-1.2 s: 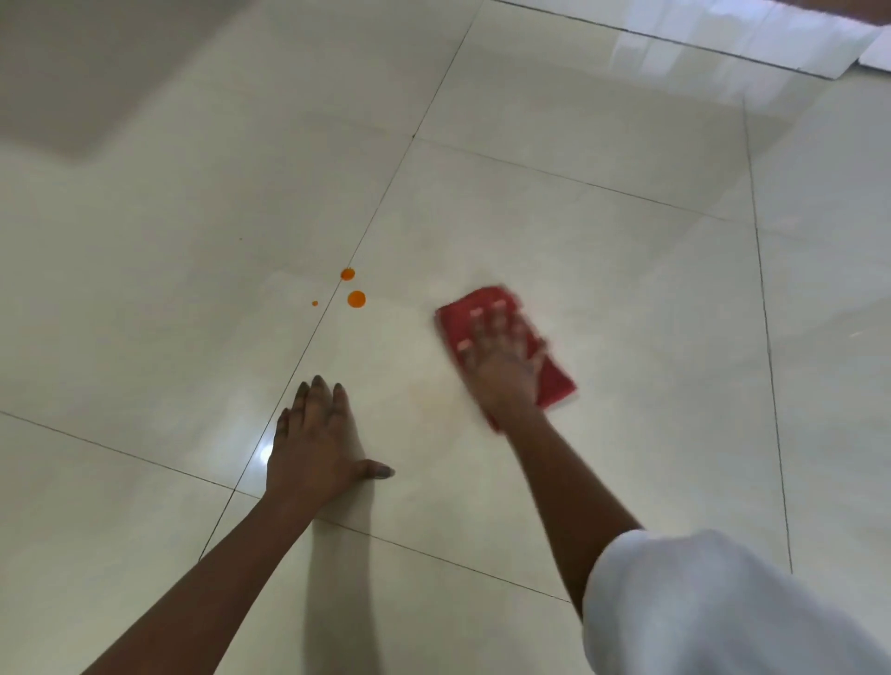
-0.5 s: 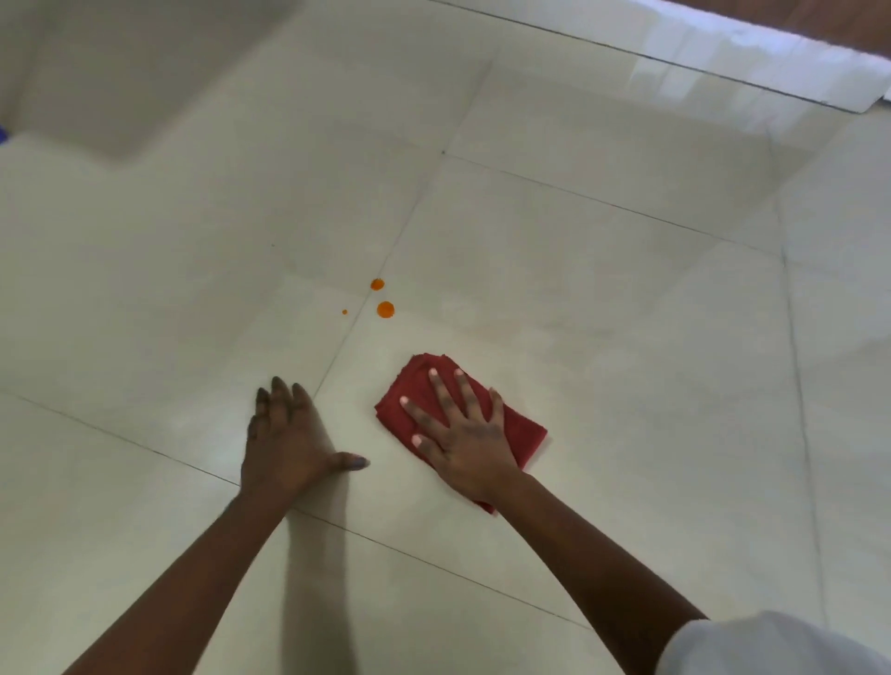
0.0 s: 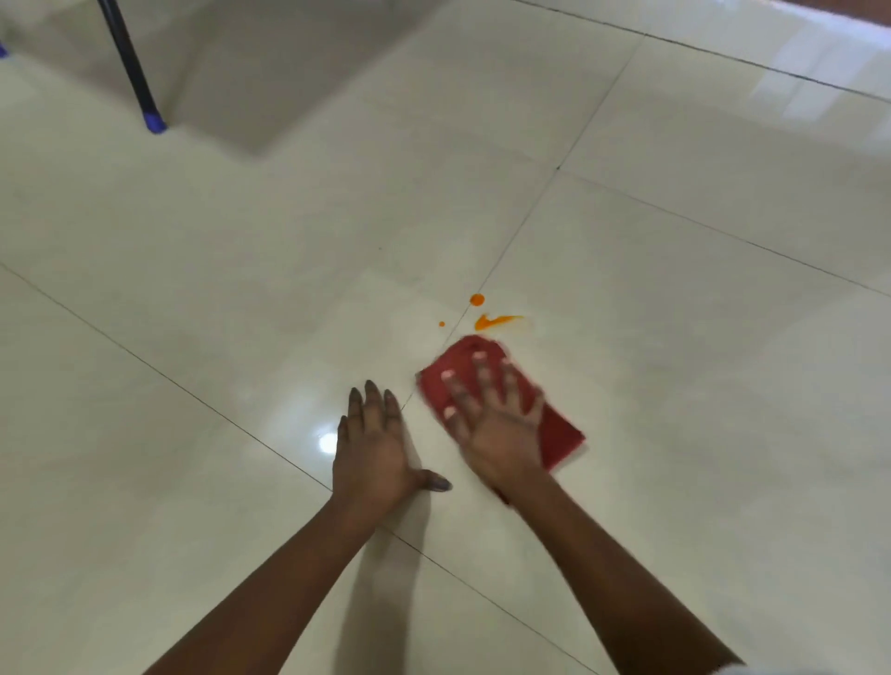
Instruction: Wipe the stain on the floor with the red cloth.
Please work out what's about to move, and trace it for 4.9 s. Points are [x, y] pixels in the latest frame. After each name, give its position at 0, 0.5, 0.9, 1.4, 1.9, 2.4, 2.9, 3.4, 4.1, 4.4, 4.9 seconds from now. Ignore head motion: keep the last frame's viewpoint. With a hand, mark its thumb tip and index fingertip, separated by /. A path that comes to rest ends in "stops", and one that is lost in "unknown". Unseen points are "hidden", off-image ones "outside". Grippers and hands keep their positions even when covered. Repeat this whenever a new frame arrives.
red cloth: [498, 413] [454, 370] [550, 407] [456, 330] [449, 420] [369, 351] [410, 515] [592, 638] outside outside outside
left hand: [453, 478]/[386, 384] [450, 475]/[386, 382] [452, 477]/[384, 384] [450, 475]/[385, 384] [439, 494]/[359, 392] [339, 535]/[274, 437] [350, 555]/[284, 450] [423, 671]/[383, 536] outside/[410, 604] outside/[316, 646] outside/[225, 618]
right hand: [453, 402]/[452, 364] [408, 364]/[409, 330] [506, 390]/[535, 355] [424, 332]/[424, 296] [417, 437]/[403, 396] [335, 356]/[327, 320] [385, 552]/[347, 516] [569, 674]/[522, 607] outside outside/[564, 608] outside/[342, 653]

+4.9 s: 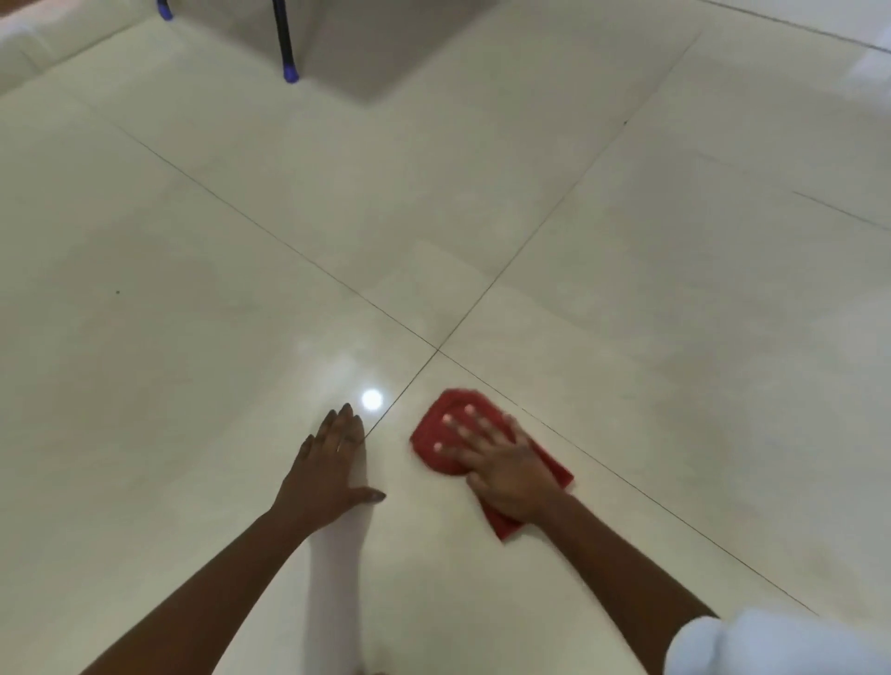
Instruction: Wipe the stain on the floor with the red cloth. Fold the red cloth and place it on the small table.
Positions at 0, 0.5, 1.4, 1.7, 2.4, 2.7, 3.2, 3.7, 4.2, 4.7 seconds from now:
red cloth: [489, 459] [428, 447] hidden hidden hidden hidden hidden outside outside outside
left hand: [389, 491]/[355, 411] [336, 446]/[342, 425] unknown
right hand: [468, 473]/[435, 440] [427, 438]/[396, 416] unknown

